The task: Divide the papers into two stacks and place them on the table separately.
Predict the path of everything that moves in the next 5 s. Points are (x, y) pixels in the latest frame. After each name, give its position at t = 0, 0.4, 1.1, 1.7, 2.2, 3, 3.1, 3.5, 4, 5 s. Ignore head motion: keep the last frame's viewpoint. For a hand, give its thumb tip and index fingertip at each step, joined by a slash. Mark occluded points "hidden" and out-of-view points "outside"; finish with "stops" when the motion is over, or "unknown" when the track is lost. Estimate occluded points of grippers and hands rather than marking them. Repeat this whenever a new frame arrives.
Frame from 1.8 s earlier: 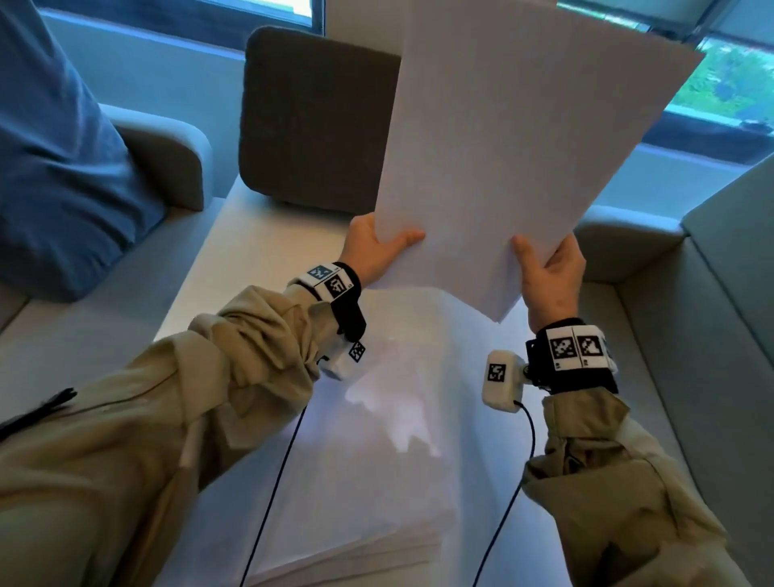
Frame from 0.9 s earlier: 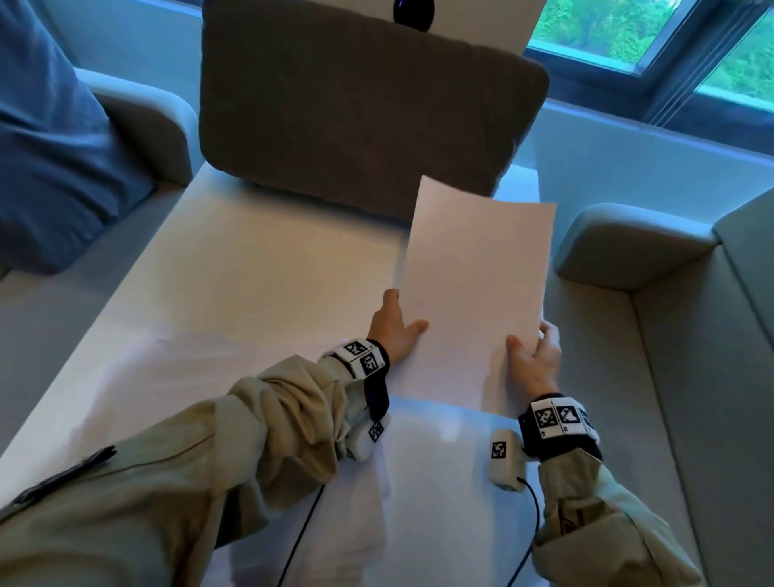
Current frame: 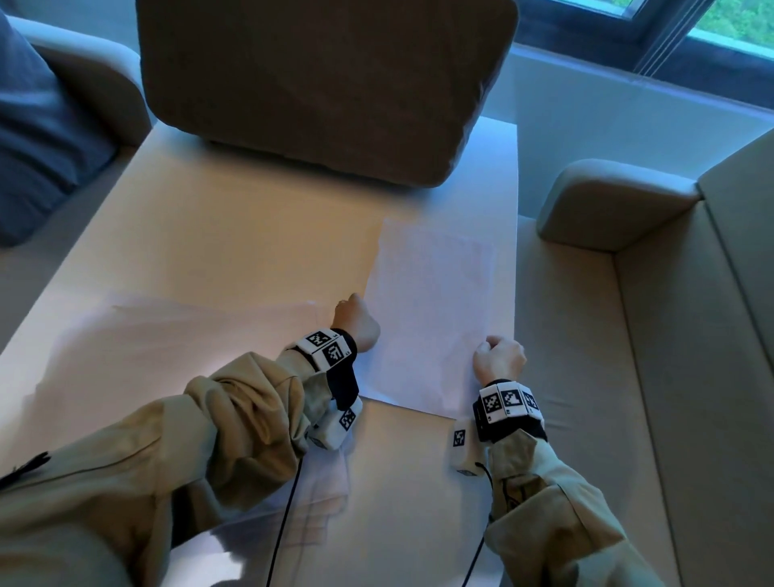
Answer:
stack of blank white paper: (431, 317) (433, 316) (406, 326) stops
stack of blank white paper: hidden hidden hidden (256, 419) (246, 426) (233, 432) (237, 430) (222, 393) (17, 338) (100, 363)
left hand: (363, 319)/(356, 311) (369, 313)/(361, 303) (368, 301)/(364, 283) (260, 395)/(272, 328) (251, 401)/(235, 379) (225, 386)/(231, 370) (229, 386)/(228, 383) (154, 344)/(129, 337) outside (79, 382)/(12, 385)
right hand: (490, 346)/(487, 341) (490, 339)/(484, 343) (483, 330)/(485, 322) (325, 429)/(344, 418) (323, 444)/(324, 439) (330, 444)/(309, 453) (331, 446)/(307, 454) (318, 416)/(384, 394) (154, 375)/(170, 366) (129, 349)/(137, 379)

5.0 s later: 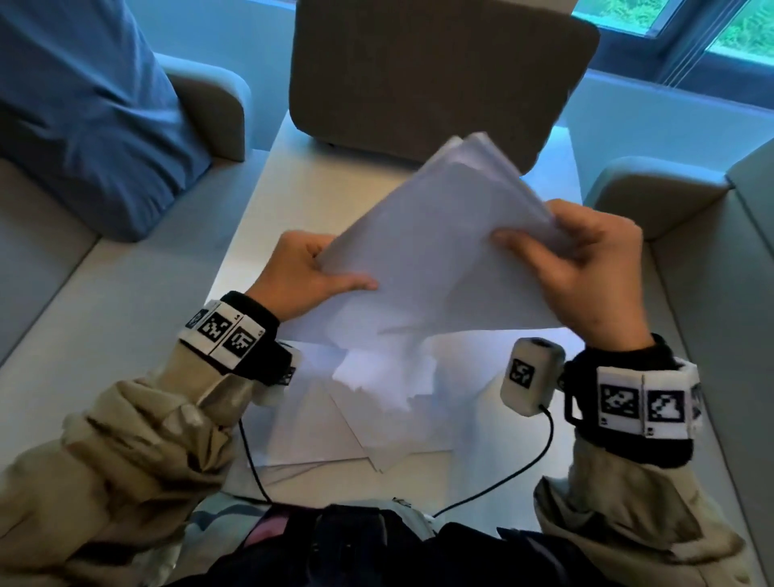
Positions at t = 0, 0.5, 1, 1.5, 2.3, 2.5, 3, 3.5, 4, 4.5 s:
stack of blank white paper: (435, 254) (419, 271) (393, 308) (390, 304) (413, 273) (407, 274) (400, 280) (411, 258) (450, 249) (557, 260)
left hand: (375, 285)/(335, 287) (327, 250)/(312, 223) (318, 270)/(307, 249) (367, 266)/(361, 243) (377, 244)/(351, 211) (372, 237)/(347, 210) (366, 269)/(344, 246) (348, 291)/(342, 303) (387, 256)/(378, 250) (500, 370)/(498, 322)
right hand: (500, 227)/(510, 242) (524, 288)/(525, 282) (482, 310)/(497, 299) (400, 281)/(418, 235) (465, 263)/(481, 255) (460, 264)/(481, 255) (443, 276)/(455, 274) (422, 325)/(420, 326) (494, 301)/(494, 306) (592, 302)/(594, 312)

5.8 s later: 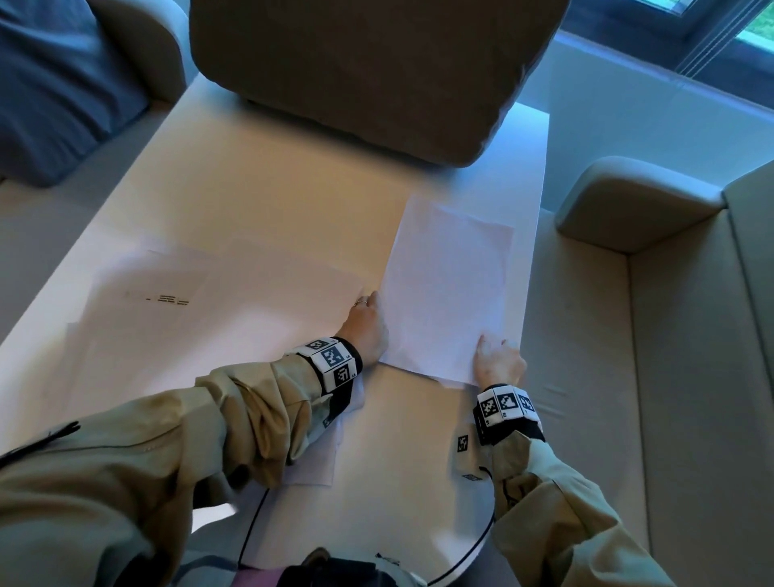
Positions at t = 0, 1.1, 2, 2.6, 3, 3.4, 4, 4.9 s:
stack of blank white paper: (445, 290) (447, 289) (377, 306) stops
paper stack with printed H.R. sheet: (272, 321) (272, 321) (230, 380) (185, 370) (145, 354) (90, 393) (97, 299) (42, 287)
left hand: (373, 322)/(369, 305) (382, 288)/(378, 276) (208, 366)/(164, 317) (191, 356)/(185, 325) (128, 318)/(129, 308) (138, 303)/(179, 315) (85, 243)/(89, 199) outside
right hand: (487, 335)/(499, 347) (502, 321)/(504, 315) (309, 383)/(348, 372) (288, 370)/(317, 356) (349, 332)/(339, 335) (282, 307)/(267, 305) (295, 376)/(329, 370) (316, 331)/(312, 322)

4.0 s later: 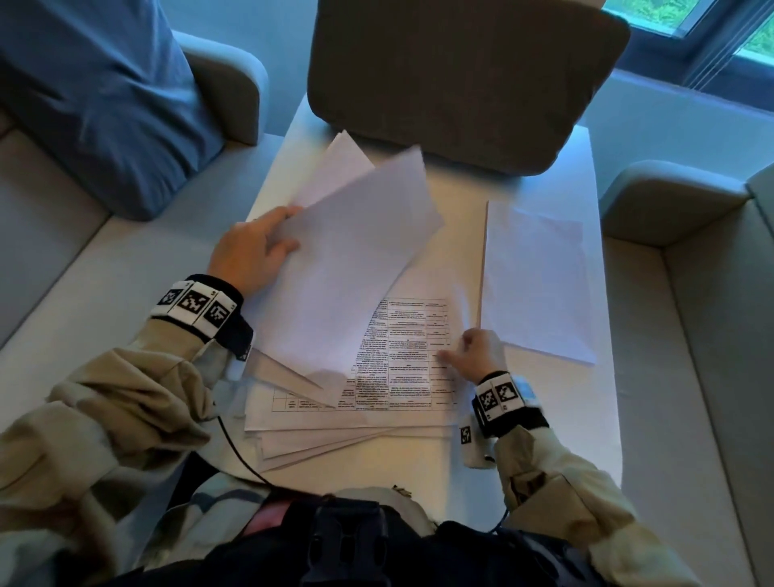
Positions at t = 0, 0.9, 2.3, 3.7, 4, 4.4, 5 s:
paper stack with printed H.R. sheet: (351, 278) (344, 264) (400, 272) (372, 290) (374, 280) (370, 268) (401, 233)
left hand: (297, 245)/(299, 210) (237, 205)/(228, 154) (368, 266)/(368, 227) (307, 257)/(292, 241) (296, 257)/(282, 235) (347, 229)/(335, 217) (325, 214)/(308, 181)
right hand: (435, 356)/(458, 350) (472, 307)/(466, 301) (476, 246)/(478, 248) (445, 290)/(449, 283) (456, 267)/(471, 258) (420, 257)/(470, 178) (466, 228)/(466, 236)

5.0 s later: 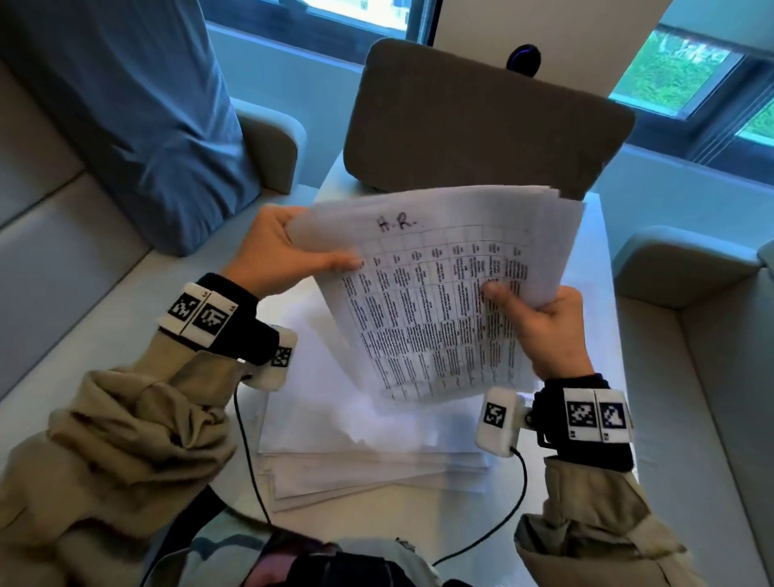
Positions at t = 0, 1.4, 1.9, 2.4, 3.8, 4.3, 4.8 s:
paper stack with printed H.R. sheet: (435, 290) (419, 305) (418, 301) (411, 307) (413, 235) (429, 274) (412, 314)
left hand: (363, 267)/(349, 237) (400, 271)/(376, 244) (403, 245)/(381, 235) (381, 275)/(374, 259) (341, 253)/(327, 231) (337, 259)/(323, 239) (341, 294)/(327, 276)
right hand: (488, 286)/(487, 293) (449, 298)/(469, 270) (459, 279)/(482, 265) (450, 308)/(471, 286) (491, 319)/(504, 298) (516, 309)/(521, 298) (485, 317)/(502, 306)

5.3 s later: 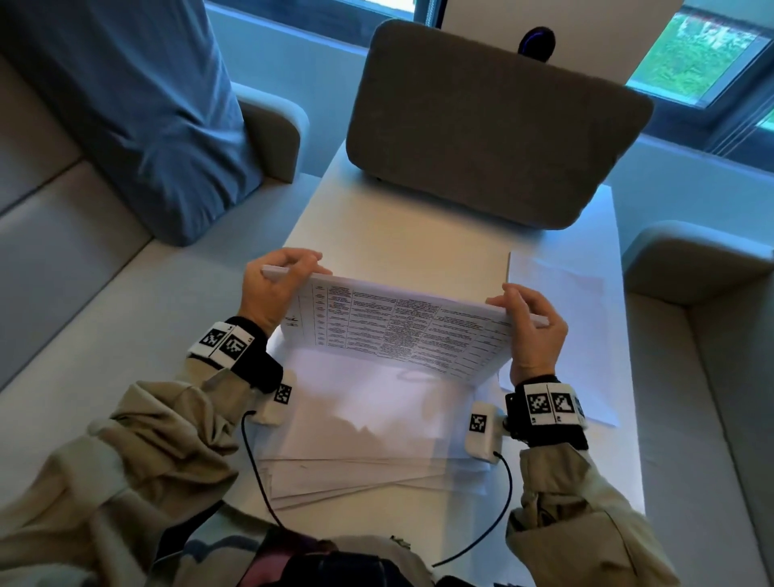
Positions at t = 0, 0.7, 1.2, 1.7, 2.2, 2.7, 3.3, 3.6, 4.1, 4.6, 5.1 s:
paper stack with printed H.R. sheet: (402, 327) (403, 327) (517, 278) (579, 313) (569, 333) (565, 333) stops
loose pile of white sheets: (369, 418) (369, 418) (369, 418) (369, 418) (369, 418) (369, 418) (369, 418) (369, 418) (369, 418) (465, 380) (436, 371)
left hand: (315, 250)/(326, 257) (337, 249)/(317, 236) (479, 329)/(476, 333) (527, 352)/(523, 336) (519, 369)/(510, 356) (511, 360)/(506, 349) (514, 359)/(506, 350) (520, 359)/(515, 343) (427, 399)/(439, 383) (430, 385)/(430, 385) (427, 377)/(418, 384)
right hand: (505, 287)/(501, 290) (493, 310)/(489, 327) (593, 333)/(576, 337) (635, 372)/(628, 376) (613, 393)/(603, 392) (619, 394)/(619, 405) (623, 394)/(611, 406) (625, 387)/(620, 387) (513, 416)/(505, 411) (461, 409)/(469, 398) (452, 410)/(450, 395)

